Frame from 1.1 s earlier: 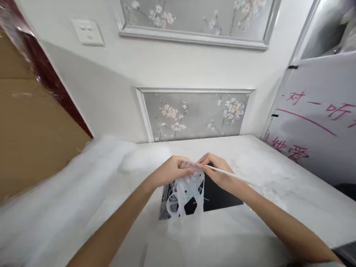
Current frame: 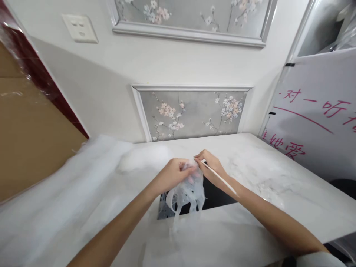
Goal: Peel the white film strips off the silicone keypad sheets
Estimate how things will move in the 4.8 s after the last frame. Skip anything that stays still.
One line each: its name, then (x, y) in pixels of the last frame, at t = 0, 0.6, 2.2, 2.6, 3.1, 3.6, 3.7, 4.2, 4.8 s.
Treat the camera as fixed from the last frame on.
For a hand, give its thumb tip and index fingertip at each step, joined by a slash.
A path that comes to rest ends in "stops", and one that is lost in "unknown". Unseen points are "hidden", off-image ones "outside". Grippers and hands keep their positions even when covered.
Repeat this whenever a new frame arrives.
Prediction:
white-handled craft knife: (219, 177) (232, 134) (210, 150) (235, 172) (236, 173) (239, 168) (239, 170) (229, 181) (254, 170)
large translucent silicone keypad sheet: (187, 191) (196, 192) (165, 193) (190, 184) (195, 180) (200, 177) (206, 179) (193, 191) (197, 172)
left hand: (199, 169)/(198, 177) (186, 164)/(187, 168) (181, 146)/(185, 153) (191, 157)/(196, 154) (167, 139)/(165, 155) (177, 160)/(183, 161) (175, 171)/(178, 174) (193, 169)/(187, 176) (157, 163)/(166, 146)
right hand: (197, 159)/(199, 163) (217, 139)/(218, 151) (206, 146)/(192, 144) (206, 154)/(200, 155) (212, 151)/(212, 157) (215, 148)/(215, 152) (214, 150)/(215, 155) (200, 169)/(194, 169) (216, 152)/(209, 154)

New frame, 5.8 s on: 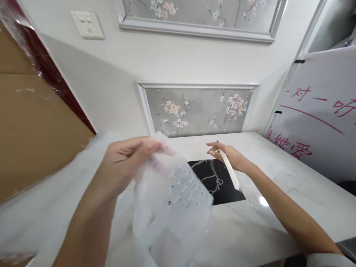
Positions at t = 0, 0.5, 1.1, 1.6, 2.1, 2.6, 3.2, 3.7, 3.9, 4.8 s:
white-handled craft knife: (229, 166) (257, 161) (247, 156) (249, 164) (226, 182) (226, 155) (242, 161) (248, 175) (235, 185) (247, 175)
large translucent silicone keypad sheet: (171, 200) (197, 188) (195, 190) (195, 190) (197, 190) (182, 181) (201, 175) (205, 180) (207, 184) (215, 186)
left hand: (159, 144)/(166, 154) (202, 160)/(201, 172) (204, 166)/(203, 177) (204, 165)/(202, 177) (202, 168)/(199, 181) (184, 142)/(184, 146) (198, 148)/(201, 149) (204, 153)/(211, 153) (208, 158)/(213, 154) (210, 160)/(212, 159)
right hand: (212, 152)/(207, 146) (222, 152)/(215, 140) (217, 156)/(222, 163) (215, 158)/(218, 163) (205, 165)/(204, 167) (211, 149)/(212, 153) (216, 150)/(217, 156) (216, 155)/(216, 158) (213, 155)/(214, 159) (215, 151)/(219, 160)

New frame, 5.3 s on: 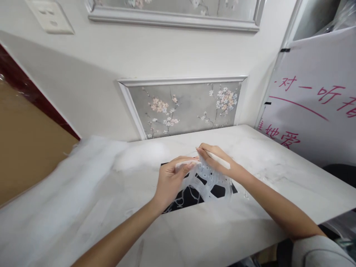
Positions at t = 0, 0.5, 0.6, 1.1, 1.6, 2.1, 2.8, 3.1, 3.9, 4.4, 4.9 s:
white-handled craft knife: (216, 158) (224, 153) (229, 151) (230, 150) (243, 162) (236, 189) (230, 160) (214, 152) (204, 174) (204, 173) (215, 154)
large translucent silicone keypad sheet: (209, 180) (211, 181) (212, 177) (205, 178) (203, 185) (195, 180) (202, 184) (200, 182) (192, 194) stops
narrow translucent silicone keypad sheet: hidden hidden hidden hidden hidden hidden hidden hidden (85, 147) (169, 151) (174, 150)
left hand: (194, 164)/(199, 164) (189, 156)/(192, 159) (187, 152)/(191, 155) (200, 166)/(207, 161) (191, 158)/(193, 156) (191, 159)/(193, 160) (197, 167)/(202, 167) (189, 167)/(200, 166) (93, 122)/(108, 117) (150, 139)/(158, 138) (160, 143)/(171, 136)
right hand: (199, 150)/(203, 159) (197, 148)/(204, 158) (200, 143)/(205, 154) (206, 137)/(202, 143) (204, 153)/(208, 170) (200, 162)/(205, 176) (204, 142)/(194, 140) (195, 149)/(197, 159) (195, 166)/(199, 170) (195, 167)/(199, 172) (201, 146)/(194, 159)

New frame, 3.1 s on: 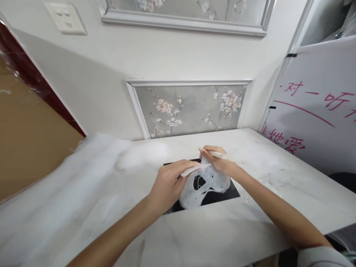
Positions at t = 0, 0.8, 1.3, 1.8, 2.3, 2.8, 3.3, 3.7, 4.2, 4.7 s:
white-handled craft knife: (218, 154) (206, 176) (206, 175) (219, 157) (237, 157) (206, 141) (192, 148) (204, 159) (222, 144) (204, 155)
large translucent silicone keypad sheet: (203, 184) (195, 195) (195, 195) (195, 195) (195, 195) (195, 195) (195, 195) (196, 193) (179, 173) (163, 193)
narrow translucent silicone keypad sheet: hidden (97, 143) (174, 150) (179, 151) (176, 143) (141, 132) hidden hidden hidden hidden
left hand: (195, 168)/(205, 167) (106, 120)/(119, 115) (157, 138)/(164, 138) (167, 142)/(177, 136) (147, 134)/(154, 128) (103, 132)/(107, 123) (118, 145)/(110, 131) (190, 191)/(189, 186) (179, 169)/(186, 165) (173, 169)/(180, 168)
right hand: (200, 150)/(201, 160) (198, 168)/(201, 171) (198, 169)/(201, 174) (205, 148)/(198, 160) (206, 150)/(218, 146) (176, 128)/(189, 127) (179, 158)/(186, 157) (201, 172)/(204, 168) (205, 151)/(209, 147) (178, 154)/(170, 154)

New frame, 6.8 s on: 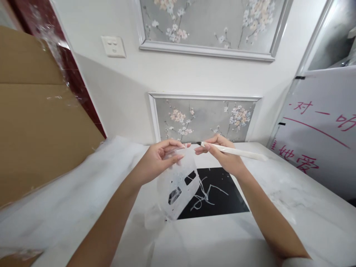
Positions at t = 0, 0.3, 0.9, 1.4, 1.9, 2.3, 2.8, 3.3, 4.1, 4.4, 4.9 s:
white-handled craft knife: (234, 151) (229, 149) (229, 149) (219, 163) (215, 157) (222, 142) (231, 144) (232, 140) (220, 164) (232, 162) (228, 164)
large translucent silicone keypad sheet: (178, 182) (179, 184) (180, 186) (187, 179) (188, 177) (182, 177) (162, 180) (192, 165) (190, 171) (198, 173) (196, 182)
thin white film strip: hidden hidden hidden hidden (200, 160) (194, 145) (194, 147) hidden hidden hidden hidden
left hand: (186, 155)/(184, 150) (189, 158)/(186, 152) (189, 160)/(189, 154) (193, 155)/(188, 149) (198, 163)/(194, 150) (173, 145)/(174, 132) (151, 141)/(155, 126) (189, 144)/(197, 141) (188, 145)/(198, 141) (178, 138)/(183, 132) (194, 155)/(193, 148)
right hand: (205, 144)/(207, 146) (203, 150)/(205, 155) (202, 151)/(205, 156) (196, 153)/(196, 156) (198, 145)/(201, 149) (208, 139)/(214, 145) (220, 148)/(222, 151) (214, 134)/(206, 137) (196, 151)/(198, 153) (206, 146)/(215, 149) (200, 151)/(205, 153)

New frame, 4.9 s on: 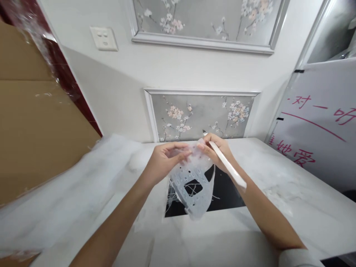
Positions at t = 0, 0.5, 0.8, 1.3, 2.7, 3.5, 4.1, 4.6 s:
white-handled craft knife: (225, 161) (227, 163) (246, 161) (226, 180) (241, 146) (235, 150) (232, 141) (246, 138)
large translucent silicone keypad sheet: (192, 180) (174, 156) (192, 165) (196, 199) (193, 187) (194, 189) (187, 172) (195, 171)
left hand: (191, 153)/(190, 146) (146, 132)/(142, 129) (149, 158)/(154, 150) unknown
right hand: (197, 148)/(203, 150) (203, 163)/(201, 163) (215, 144)/(209, 139) (195, 165)/(187, 166) (209, 151)/(213, 154) (201, 157)/(206, 160) (216, 133)/(217, 137) (216, 130)/(220, 136)

